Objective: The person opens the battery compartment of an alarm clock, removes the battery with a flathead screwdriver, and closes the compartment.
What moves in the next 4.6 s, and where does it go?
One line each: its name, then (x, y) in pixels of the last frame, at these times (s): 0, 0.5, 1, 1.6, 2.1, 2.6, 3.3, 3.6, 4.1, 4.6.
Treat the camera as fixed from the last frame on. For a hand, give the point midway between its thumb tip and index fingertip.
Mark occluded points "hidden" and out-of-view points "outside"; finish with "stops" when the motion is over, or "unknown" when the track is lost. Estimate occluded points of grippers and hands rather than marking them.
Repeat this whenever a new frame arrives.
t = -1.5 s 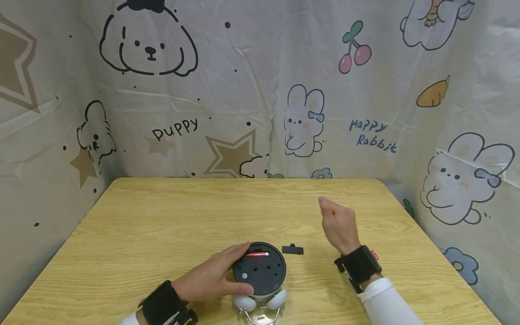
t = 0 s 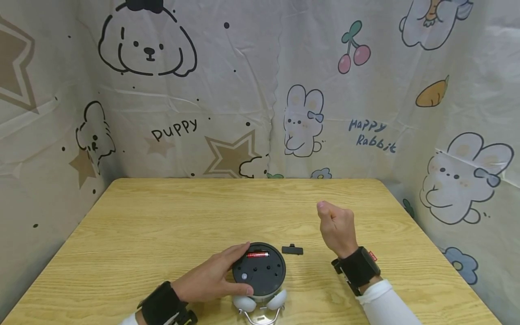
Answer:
yellow-handled flathead screwdriver: hidden hidden hidden (320, 228) (317, 229) (314, 230) (313, 231) (311, 231) (305, 232) (294, 235)
right hand: (317, 213) (315, 214) (311, 216) (311, 213) (312, 212) (312, 215) (313, 214) (310, 215) (305, 216) (295, 220)

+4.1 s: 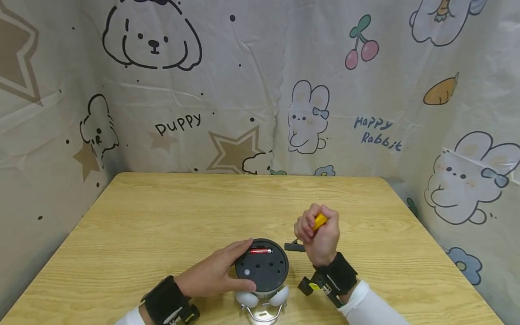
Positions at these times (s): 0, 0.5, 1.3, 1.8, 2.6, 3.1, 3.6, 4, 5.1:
yellow-handled flathead screwdriver: (310, 230) (298, 233) (291, 235) (295, 236) stops
right hand: (310, 214) (300, 218) (290, 220) (299, 220) (303, 221) stops

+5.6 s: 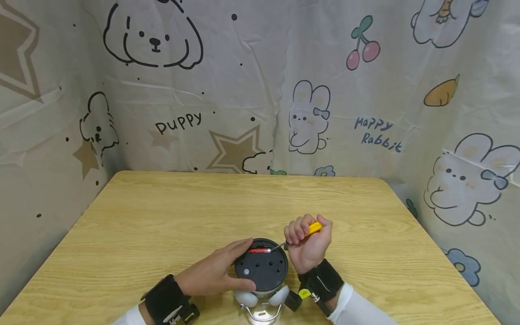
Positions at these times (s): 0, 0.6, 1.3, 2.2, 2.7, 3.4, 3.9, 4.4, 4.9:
yellow-handled flathead screwdriver: (299, 237) (301, 234) (306, 229) (318, 222) (321, 223) (329, 228) (330, 229) (332, 229) (334, 229)
right hand: (304, 222) (307, 220) (313, 215) (314, 198) (312, 199) (318, 201) stops

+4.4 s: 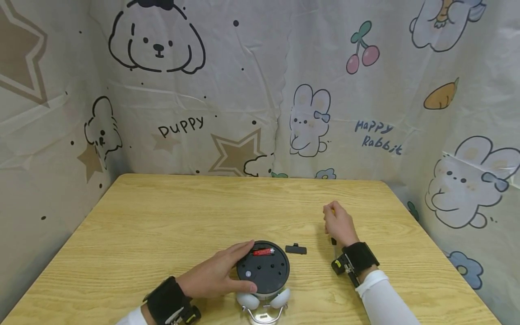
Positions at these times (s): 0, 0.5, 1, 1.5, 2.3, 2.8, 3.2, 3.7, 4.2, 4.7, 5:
yellow-handled flathead screwdriver: (333, 231) (335, 231) (338, 241) (340, 245) (344, 251) stops
right hand: (316, 206) (317, 206) (316, 219) (318, 227) (315, 223) (317, 218) (315, 213) (302, 208) (285, 218) (270, 234) (264, 239)

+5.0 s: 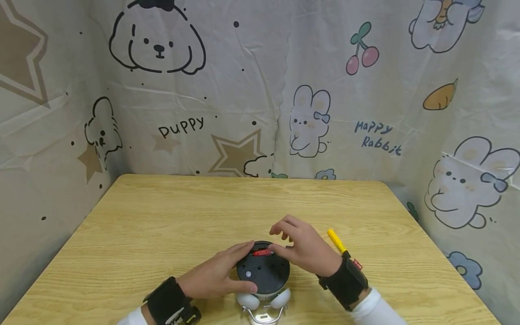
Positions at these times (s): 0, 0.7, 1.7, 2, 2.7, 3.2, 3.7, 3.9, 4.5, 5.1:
red battery: (263, 253) (264, 253) (263, 253) (263, 253) (265, 253) (270, 251) (276, 251) (279, 250) (285, 247) (300, 234)
right hand: (265, 239) (257, 249) (254, 252) (255, 253) (258, 251) (264, 248) (266, 248) (266, 249) (272, 246) (287, 233)

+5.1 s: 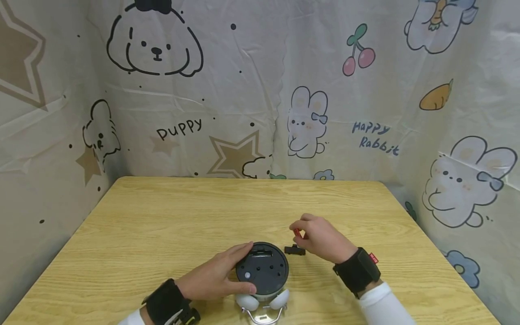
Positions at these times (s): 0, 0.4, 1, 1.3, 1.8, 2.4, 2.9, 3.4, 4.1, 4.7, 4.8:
red battery: (298, 235) (305, 232) (313, 238) (314, 238) (314, 243) (314, 246) (314, 246) hidden hidden hidden hidden
right hand: (286, 233) (293, 231) (299, 236) (300, 236) (301, 232) (300, 228) (293, 230) (285, 237) (281, 248) stops

